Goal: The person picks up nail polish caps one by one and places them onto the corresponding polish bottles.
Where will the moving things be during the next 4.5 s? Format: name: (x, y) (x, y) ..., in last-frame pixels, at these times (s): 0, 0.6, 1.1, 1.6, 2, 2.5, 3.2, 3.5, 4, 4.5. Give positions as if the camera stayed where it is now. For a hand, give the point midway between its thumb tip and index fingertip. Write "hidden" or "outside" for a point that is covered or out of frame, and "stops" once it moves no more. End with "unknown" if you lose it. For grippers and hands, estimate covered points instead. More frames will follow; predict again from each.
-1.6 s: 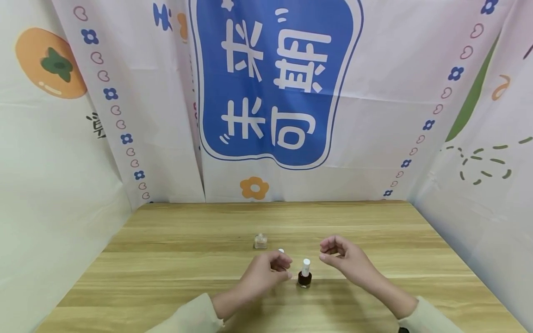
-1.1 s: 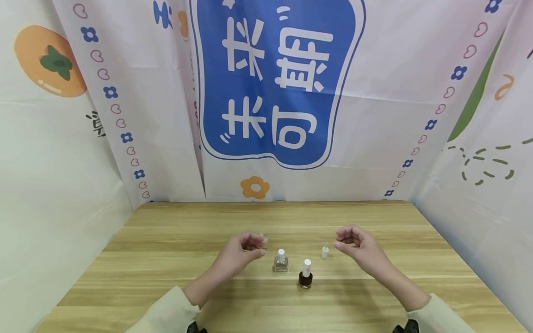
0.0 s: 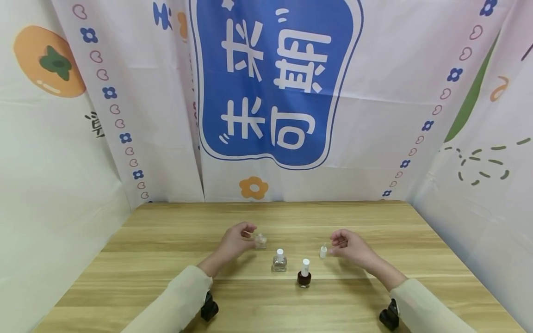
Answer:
pale translucent nail polish bottle: (261, 242) (261, 241) (261, 242) (261, 242) (261, 242) (262, 239) (267, 239) (270, 239) (273, 244) (276, 247)
white nail polish brush cap: (323, 252) (323, 251) (323, 252) (324, 251) (324, 251) (325, 245) (331, 236) (325, 233) (311, 235) (305, 235)
left hand: (251, 236) (253, 241) (254, 242) (254, 242) (254, 242) (254, 238) (260, 239) (264, 241) (267, 245) (270, 249)
right hand: (322, 246) (316, 253) (316, 254) (315, 254) (316, 252) (317, 246) (320, 238) (315, 237) (300, 240) (293, 238)

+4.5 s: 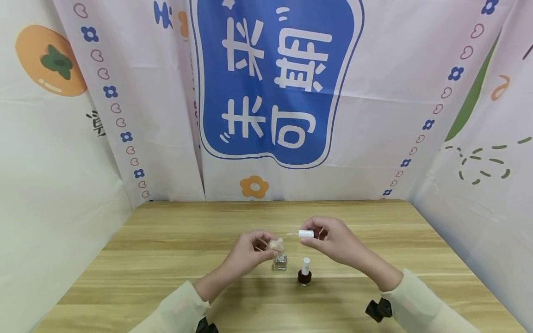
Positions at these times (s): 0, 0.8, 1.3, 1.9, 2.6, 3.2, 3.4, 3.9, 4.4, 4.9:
pale translucent nail polish bottle: (277, 246) (280, 249) stops
white nail polish brush cap: (306, 234) (302, 239) (297, 239) (292, 240) (289, 243) (288, 243) (289, 242) stops
right hand: (293, 237) (291, 242) (286, 242) (281, 244) (278, 246) (280, 247) (280, 247) (279, 239) stops

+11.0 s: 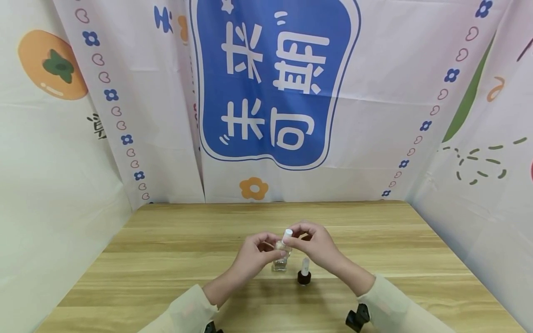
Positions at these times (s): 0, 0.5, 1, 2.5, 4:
pale translucent nail polish bottle: (283, 248) (284, 244) (284, 236) (283, 238) (282, 244)
white nail polish brush cap: (286, 236) (287, 232) (288, 225) (286, 228) (282, 235)
left hand: (277, 248) (278, 242) (278, 234) (275, 237) (273, 243)
right hand: (276, 238) (278, 233) (280, 227) (278, 229) (274, 236)

